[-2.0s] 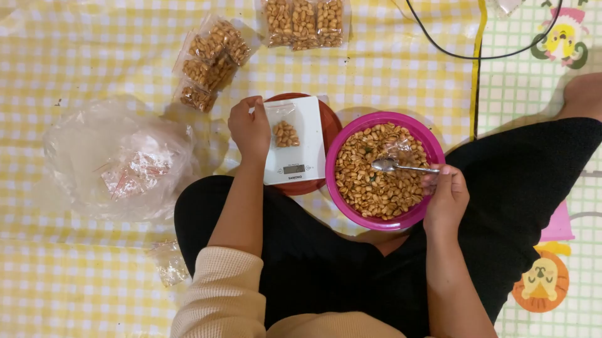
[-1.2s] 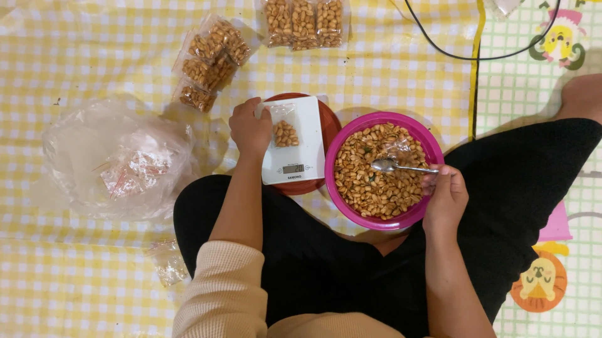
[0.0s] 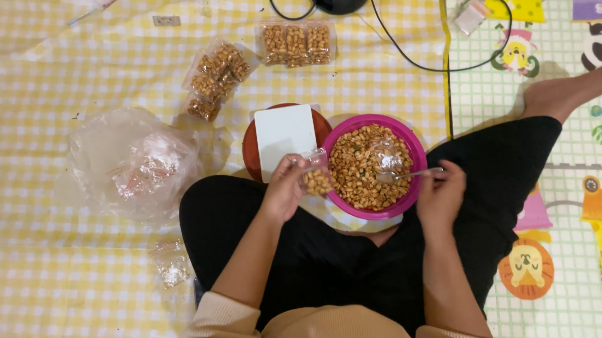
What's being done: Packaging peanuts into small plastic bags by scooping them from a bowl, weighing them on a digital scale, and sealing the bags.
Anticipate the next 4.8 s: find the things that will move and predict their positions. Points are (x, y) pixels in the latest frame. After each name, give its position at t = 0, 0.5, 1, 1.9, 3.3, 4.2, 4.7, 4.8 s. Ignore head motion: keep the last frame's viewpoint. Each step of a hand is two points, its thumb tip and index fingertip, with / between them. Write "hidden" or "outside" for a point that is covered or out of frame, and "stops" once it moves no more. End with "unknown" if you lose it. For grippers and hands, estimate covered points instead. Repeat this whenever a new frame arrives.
small clear bag of peanuts: (316, 176) (343, 181) (350, 182) (350, 189) (351, 199) (343, 190) stops
left hand: (306, 159)/(302, 160) (343, 188)/(338, 176) (353, 200)/(346, 185) (346, 195)/(343, 191) (355, 209)/(354, 198) (350, 198)/(347, 187) stops
right hand: (428, 174)/(442, 163) (345, 201)/(347, 193) (347, 201)/(349, 189) (352, 198)/(355, 194) (361, 185)/(358, 182) (355, 193)/(357, 187) stops

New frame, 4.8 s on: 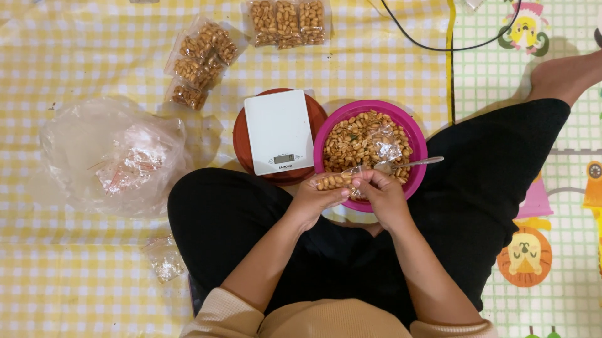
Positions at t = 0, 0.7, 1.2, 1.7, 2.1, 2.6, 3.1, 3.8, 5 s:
left hand: (350, 193)/(344, 177) (349, 189)/(343, 175) (350, 187)/(346, 172) (344, 182)/(342, 174) (347, 189)/(347, 173) (348, 189)/(345, 175) (343, 186)/(340, 173) (343, 187)/(338, 172) (347, 191)/(343, 176)
right hand: (352, 181)/(352, 177) (350, 185)/(348, 186) (347, 186)/(346, 184) (342, 193)/(344, 185) (346, 189)/(347, 185) (347, 190)/(346, 186) (349, 196)/(352, 188) (352, 193)/(354, 187) (351, 191)/(351, 186)

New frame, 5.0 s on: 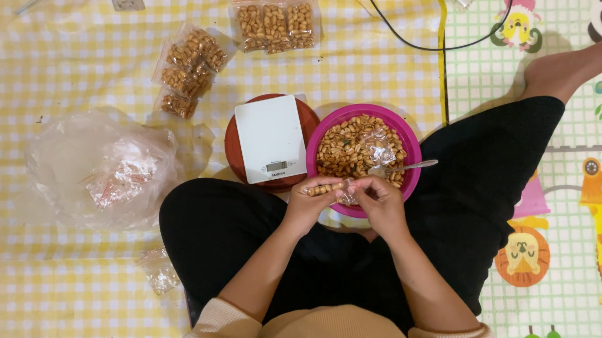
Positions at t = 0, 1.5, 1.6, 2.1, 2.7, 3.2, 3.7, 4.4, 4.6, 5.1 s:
small clear bag of peanuts: (331, 190) (334, 194) (334, 194) (339, 196) (344, 195) (346, 191) (338, 180) (329, 189) (325, 192) (343, 170)
left hand: (344, 192)/(340, 177) (345, 198)/(342, 182) (346, 198)/(341, 183) (348, 198)/(343, 186) (339, 185)/(343, 188) (335, 183)/(336, 184) (338, 184)/(329, 169) (340, 183)/(336, 173) (330, 174)/(328, 173) (344, 191)/(338, 182)
right hand: (348, 191)/(348, 187) (352, 188)/(350, 182) (351, 187)/(351, 182) (347, 190)/(346, 184) (346, 186)/(344, 186) (355, 180)/(358, 183) (341, 193)/(346, 180) (334, 204)/(338, 190) (332, 210)/(336, 193) (346, 193)/(352, 180)

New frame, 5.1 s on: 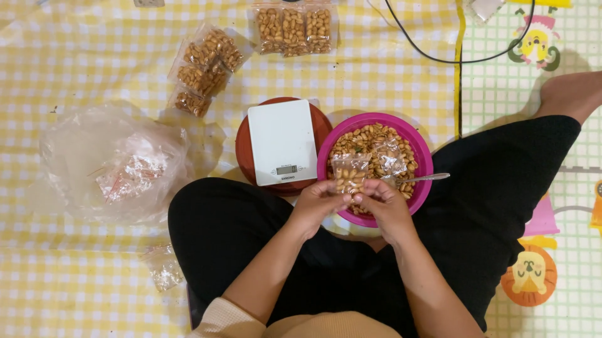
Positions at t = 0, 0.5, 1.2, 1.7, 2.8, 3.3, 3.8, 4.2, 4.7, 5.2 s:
small clear bag of peanuts: (349, 176) (350, 179) (352, 193) (350, 192) (347, 44) (345, 38) (339, 37) (333, 54) stops
small empty clear zip bag: (390, 160) (390, 160) (390, 160) (390, 160) (390, 160) (390, 160) (390, 160) (390, 160) (390, 160) (373, 172)
right hand: (351, 199)/(358, 186) (350, 202)/(356, 186) (348, 199)/(354, 195) (350, 199)/(353, 194) (361, 55)/(358, 52) (359, 54)/(368, 38) (347, 63)/(354, 39) (411, 149)/(420, 125) (424, 184)/(432, 171) (382, 166)/(392, 157)

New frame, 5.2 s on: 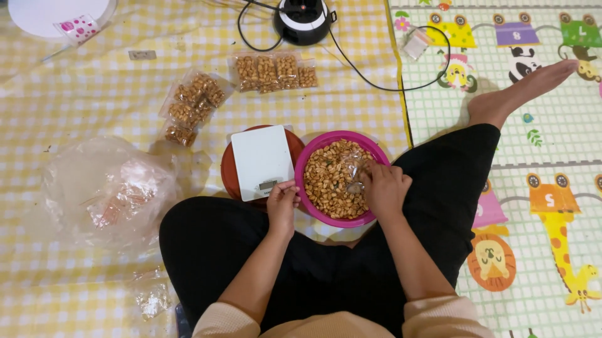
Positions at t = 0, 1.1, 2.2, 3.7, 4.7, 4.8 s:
small empty clear zip bag: (355, 167) (331, 200) (333, 200) (336, 195) stops
left hand: (295, 187)/(296, 183) (326, 204)/(327, 199) (329, 202)/(331, 197) (338, 206)/(339, 186) (341, 211)/(338, 186) (340, 208)/(338, 191)
right hand: (362, 174)/(369, 164) (339, 209)/(335, 204) (333, 213)/(332, 207) (338, 206)/(336, 200) stops

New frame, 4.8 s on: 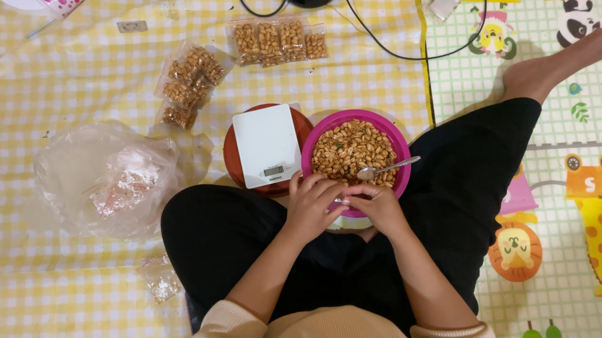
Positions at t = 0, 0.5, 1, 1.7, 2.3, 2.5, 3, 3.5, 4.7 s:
metal spoon: (388, 168) (388, 168) (384, 170) (384, 170) (382, 161) (376, 159) (375, 161) (375, 163) (360, 164)
small empty clear zip bag: (339, 198) (341, 200) (310, 179) (290, 172) (292, 173) (292, 173) (295, 173) stops
left hand: (347, 204)/(345, 186) (349, 197)/(346, 190) (320, 183)/(315, 166) (295, 169)/(292, 160) (296, 170)/(294, 161) (297, 171)/(294, 162) (297, 171)/(296, 162) (297, 171)/(296, 162) (306, 174)/(300, 163)
right hand: (343, 204)/(342, 193) (340, 201)/(342, 195) (391, 167)/(391, 159) (399, 175)/(399, 171) (409, 159)/(396, 157) (393, 159)/(384, 158) (393, 159)/(382, 161) (396, 160)/(385, 162) (377, 162)/(369, 163)

